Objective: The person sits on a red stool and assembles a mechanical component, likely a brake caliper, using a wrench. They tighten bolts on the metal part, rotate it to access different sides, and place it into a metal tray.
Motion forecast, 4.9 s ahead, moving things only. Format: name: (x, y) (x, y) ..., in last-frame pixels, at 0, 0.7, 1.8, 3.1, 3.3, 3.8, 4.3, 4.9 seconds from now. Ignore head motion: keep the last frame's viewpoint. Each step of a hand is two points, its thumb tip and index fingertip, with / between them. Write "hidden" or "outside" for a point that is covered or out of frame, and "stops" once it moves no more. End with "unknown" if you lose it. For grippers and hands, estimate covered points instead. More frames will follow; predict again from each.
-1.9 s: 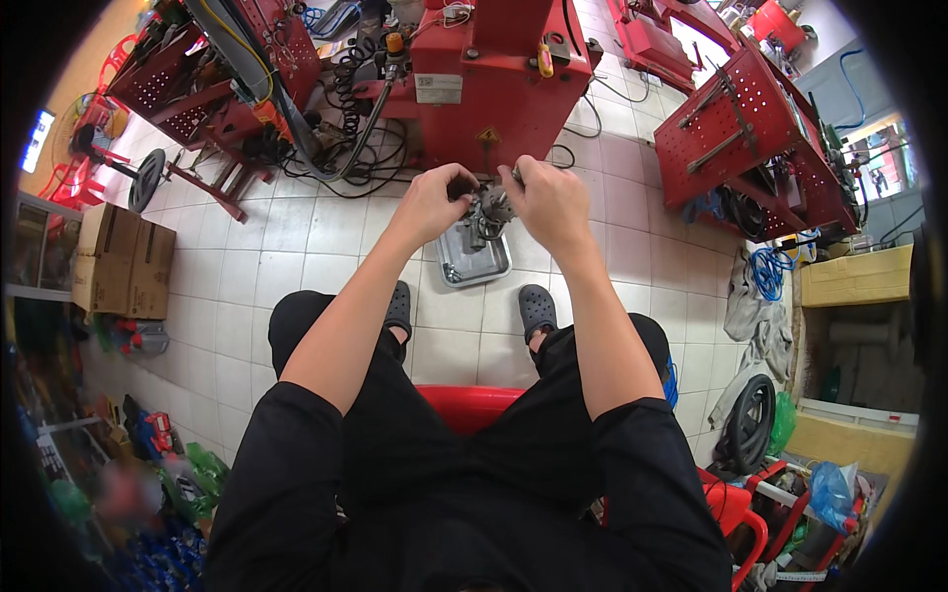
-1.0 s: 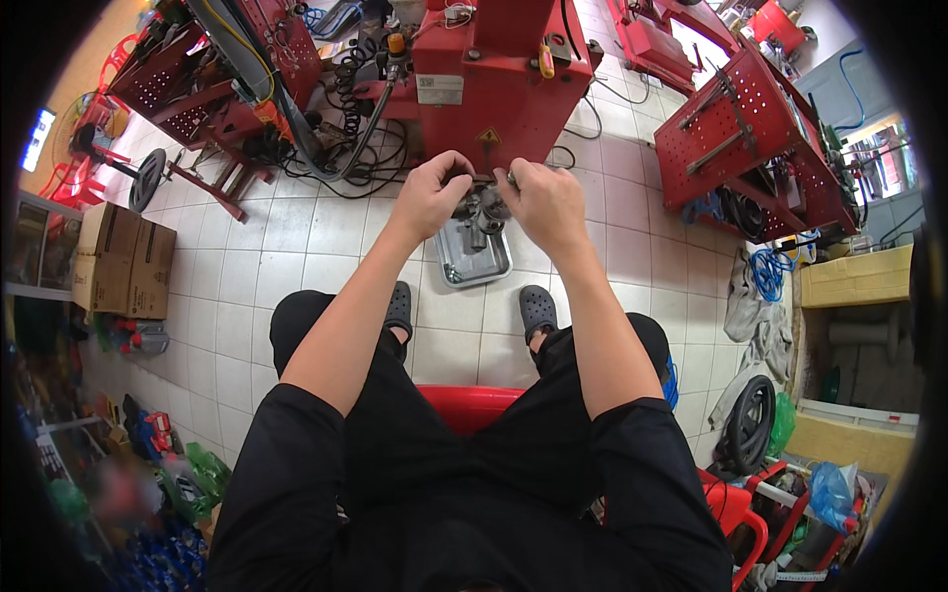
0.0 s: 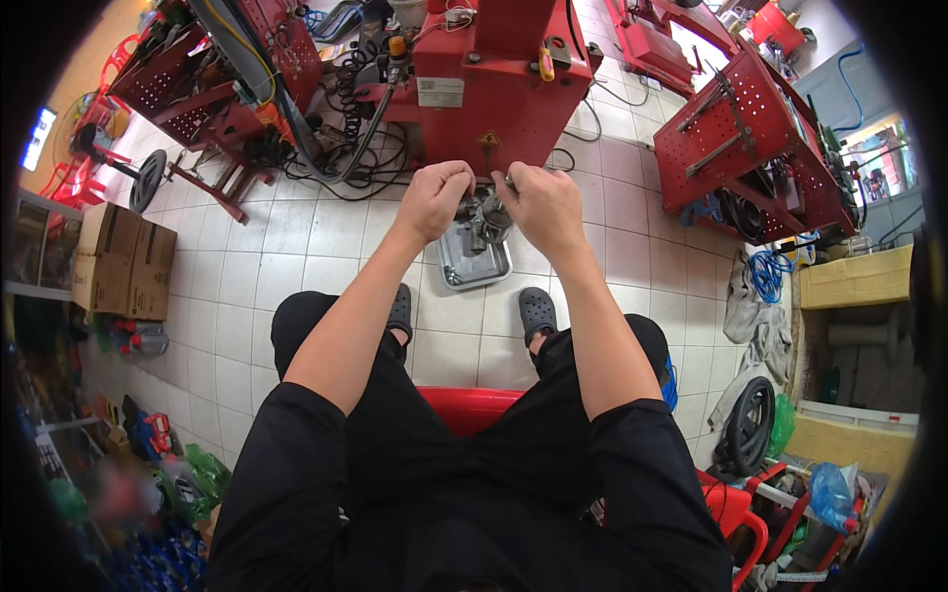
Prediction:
left hand: (463, 181)/(467, 189) (473, 185)/(486, 175) (475, 184)/(484, 179) (460, 167)/(464, 184) (464, 174)/(466, 188) (472, 184)/(484, 180) (467, 178)/(471, 182) (476, 193)/(488, 179)

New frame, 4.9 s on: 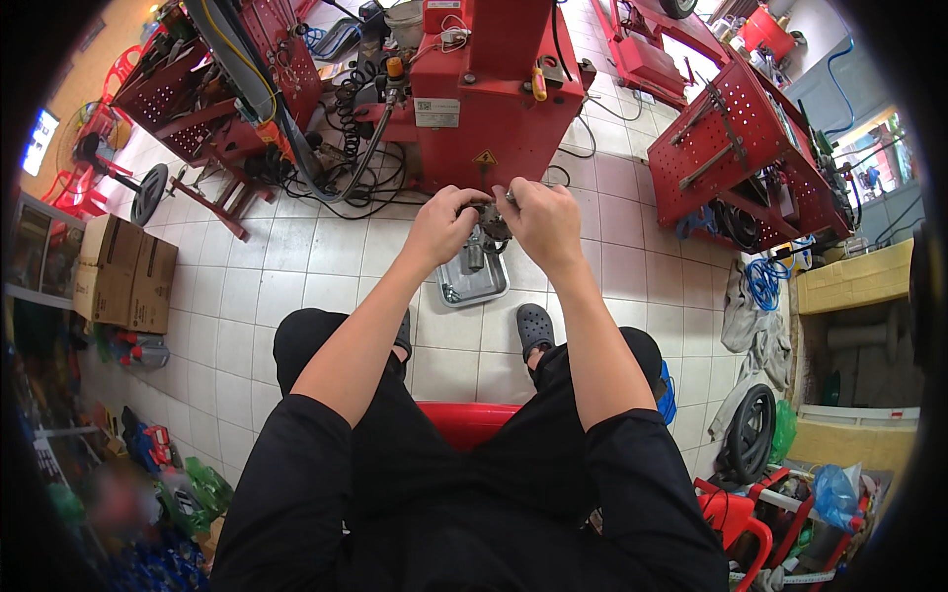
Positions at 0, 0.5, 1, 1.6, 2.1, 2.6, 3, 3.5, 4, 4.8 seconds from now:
left hand: (472, 212)/(483, 199) (462, 200)/(455, 216) (468, 204)/(481, 203) (471, 209)/(468, 224) (467, 201)/(477, 196) (475, 210)/(485, 204) (462, 205)/(445, 229) (466, 204)/(474, 201) (472, 221)/(489, 197) (417, 185)/(444, 232)

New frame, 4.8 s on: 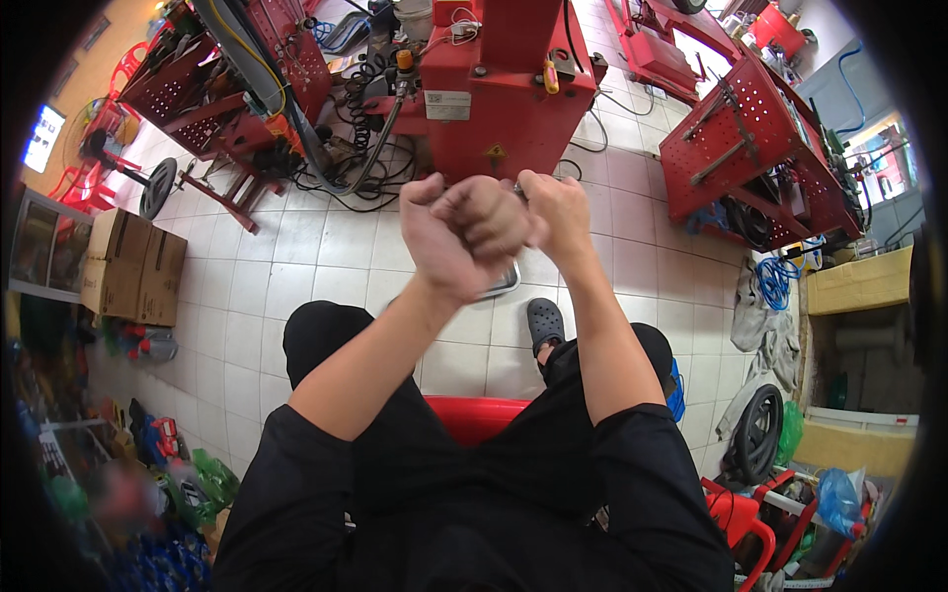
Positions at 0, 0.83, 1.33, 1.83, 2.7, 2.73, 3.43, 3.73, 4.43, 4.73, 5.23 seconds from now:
grey metal caliper-like component: hidden (498, 220) (498, 221) (494, 230) (506, 227) (506, 226) (487, 238) (489, 241) (487, 234) stops
small metal wrench: (518, 188) (517, 191) (518, 194) (517, 194) (527, 191) (526, 191) (503, 203) (507, 205) hidden hidden hidden
left hand: (429, 176)/(455, 225) (476, 591)/(613, 579) (432, 570)/outside (449, 187)/(460, 211) (465, 202)/(455, 233) (462, 200)/(452, 232) (493, 225)/(492, 210) (492, 225)/(491, 212) (454, 197)/(443, 215) (464, 208)/(475, 198) (467, 227)/(489, 201)
right hand: (504, 184)/(526, 198) (505, 186)/(529, 199) (505, 190)/(528, 202) (503, 192)/(526, 202) (514, 190)/(539, 203) (514, 190)/(539, 203) (487, 206)/(513, 209) (492, 203)/(517, 213) (502, 199)/(527, 212) stops

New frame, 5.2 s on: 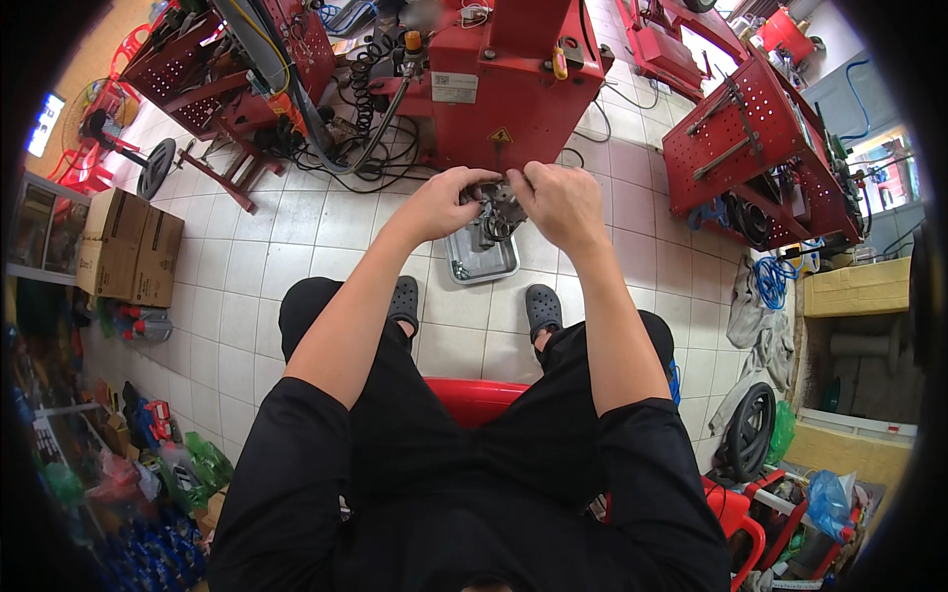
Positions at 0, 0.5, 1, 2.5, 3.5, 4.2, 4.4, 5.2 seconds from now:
left hand: (471, 207)/(494, 181) (461, 175)/(446, 195) (473, 202)/(492, 177) (479, 213)/(494, 181) (475, 199)/(493, 184) (465, 179)/(464, 192) (476, 194)/(490, 177) (468, 174)/(476, 180)

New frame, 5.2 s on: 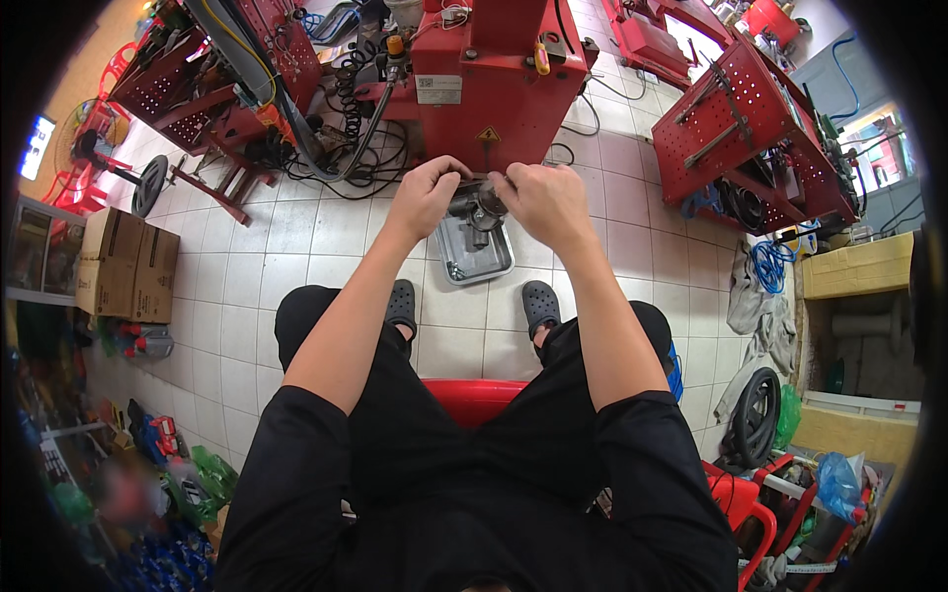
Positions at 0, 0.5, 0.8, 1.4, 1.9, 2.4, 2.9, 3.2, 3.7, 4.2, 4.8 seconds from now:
left hand: (454, 175)/(463, 180) (468, 188)/(477, 187) (463, 184)/(450, 210) (467, 186)/(480, 179) (445, 172)/(441, 195) (466, 188)/(482, 174) (445, 166)/(446, 189) (468, 182)/(481, 171) (465, 179)/(473, 188) (473, 192)/(473, 165) (497, 227)/(493, 183)

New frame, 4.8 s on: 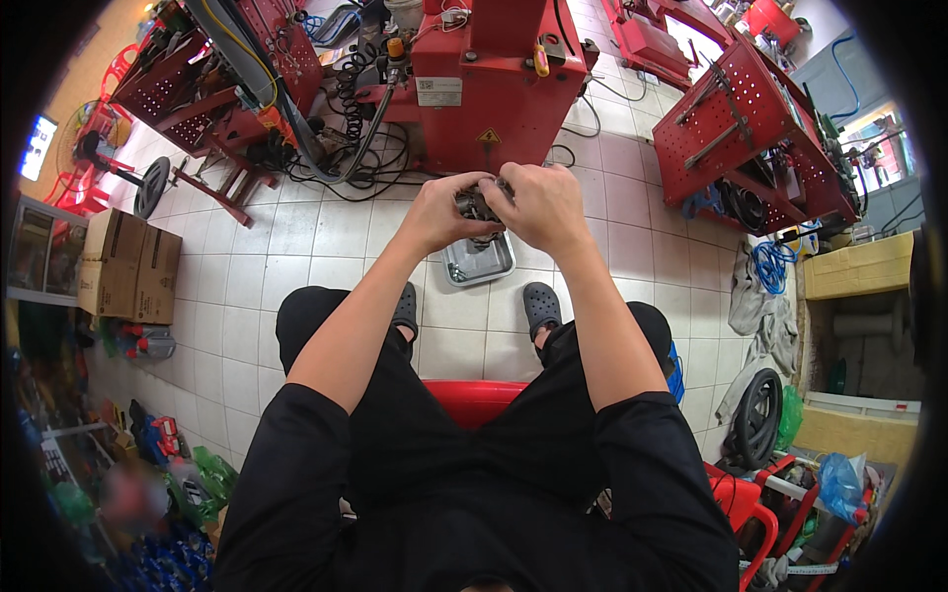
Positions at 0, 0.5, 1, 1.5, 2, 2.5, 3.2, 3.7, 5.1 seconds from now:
left hand: (497, 228)/(492, 185) (495, 230)/(492, 184) (481, 202)/(469, 194) (475, 197)/(484, 174) (486, 210)/(490, 176) (436, 171)/(435, 192) (491, 206)/(498, 179) (424, 155)/(426, 183) (467, 187)/(473, 180)

